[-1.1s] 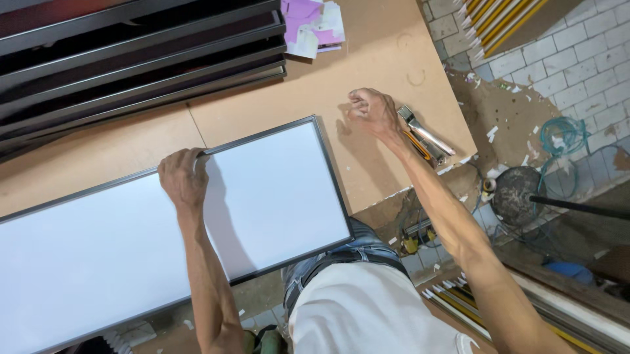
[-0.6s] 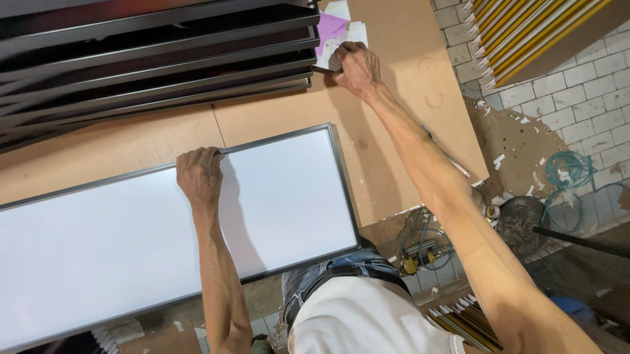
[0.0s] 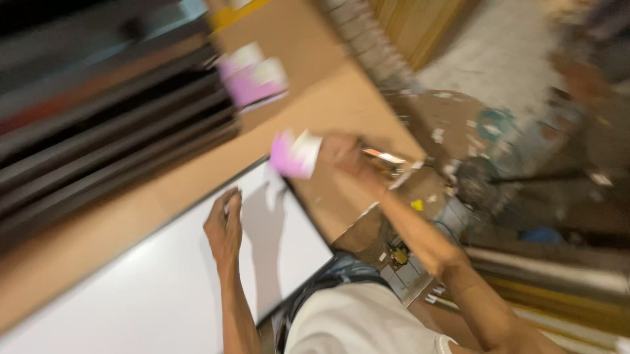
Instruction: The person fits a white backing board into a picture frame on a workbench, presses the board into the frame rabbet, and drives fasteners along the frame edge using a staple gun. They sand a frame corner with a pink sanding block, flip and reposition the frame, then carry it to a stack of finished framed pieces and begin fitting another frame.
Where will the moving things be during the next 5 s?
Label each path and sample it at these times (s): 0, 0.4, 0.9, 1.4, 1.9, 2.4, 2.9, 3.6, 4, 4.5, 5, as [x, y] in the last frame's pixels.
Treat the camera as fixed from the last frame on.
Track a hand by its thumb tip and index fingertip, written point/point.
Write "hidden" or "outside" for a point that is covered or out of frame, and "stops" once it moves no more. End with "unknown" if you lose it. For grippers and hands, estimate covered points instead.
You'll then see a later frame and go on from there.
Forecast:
pink and white cardboard corner protector: [294, 155] [327, 204] [325, 206] [310, 202] [267, 152] [267, 165] [262, 169] stops
left hand: [232, 197]/[233, 191] [307, 197]/[307, 202] [303, 201]/[304, 208] [287, 196]/[282, 192] [246, 144]/[243, 144] [248, 164]/[243, 161] [238, 158]/[243, 169] [246, 168]/[244, 170] [251, 172]/[247, 168] [260, 176]/[255, 165] [257, 173]/[264, 155]
right hand: [320, 148]/[316, 139] [350, 196]/[350, 182] [348, 202]/[351, 201] [330, 204]/[329, 195] [282, 154]/[281, 146] [283, 177]/[285, 174] [281, 168]/[283, 175] [280, 172]/[283, 177] [277, 173]/[284, 179] [273, 178]/[274, 171] [273, 179]/[271, 157]

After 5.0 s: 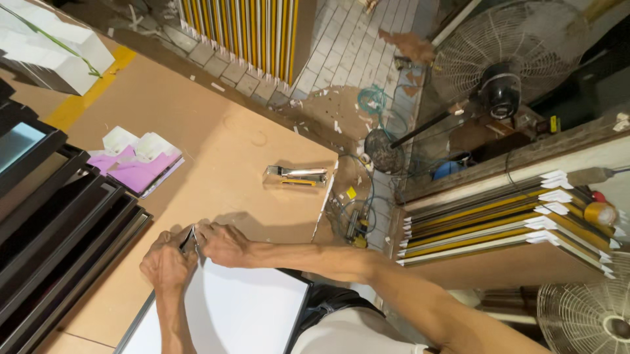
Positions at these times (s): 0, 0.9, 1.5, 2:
left hand: [191, 249]/[190, 226] [238, 234]/[190, 235] [224, 234]/[191, 238] [215, 236]/[188, 240]
right hand: [212, 246]/[199, 225] [205, 239]/[182, 229] [205, 234]/[188, 229] [236, 206]/[213, 190]

